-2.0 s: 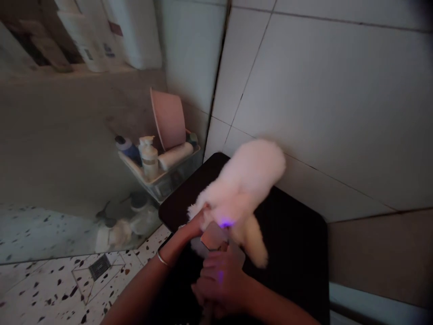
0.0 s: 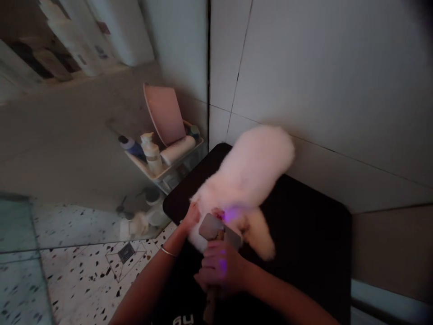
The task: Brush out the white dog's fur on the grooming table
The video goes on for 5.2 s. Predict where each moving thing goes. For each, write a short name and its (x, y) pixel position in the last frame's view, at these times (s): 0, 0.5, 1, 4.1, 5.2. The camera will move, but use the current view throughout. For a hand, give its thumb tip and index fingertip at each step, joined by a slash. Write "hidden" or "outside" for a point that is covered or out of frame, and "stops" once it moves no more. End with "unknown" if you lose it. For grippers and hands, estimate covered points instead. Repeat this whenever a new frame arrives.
grey slicker brush: (220, 234) (205, 288) (205, 302) (223, 306) hidden
fluffy white dog: (241, 184) (239, 186) (240, 185) (235, 215) (230, 211)
left hand: (212, 207)/(212, 205) (210, 200)/(210, 203) (207, 195)/(212, 197) (212, 259)/(212, 266) (238, 163)/(230, 175)
right hand: (198, 274)/(207, 273) outside/(235, 324) outside (205, 321)/(218, 323) (202, 250)/(198, 239)

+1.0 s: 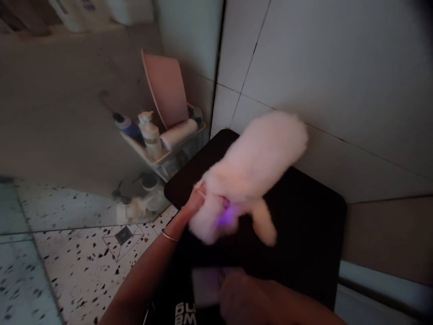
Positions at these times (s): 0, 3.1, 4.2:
grey slicker brush: (215, 285) (229, 287) hidden
fluffy white dog: (248, 173) (238, 203) (236, 199)
left hand: (212, 182)/(217, 185) (214, 244)/(214, 250) (247, 150)/(237, 163)
right hand: outside (211, 301)/(224, 303) (209, 236)/(204, 225)

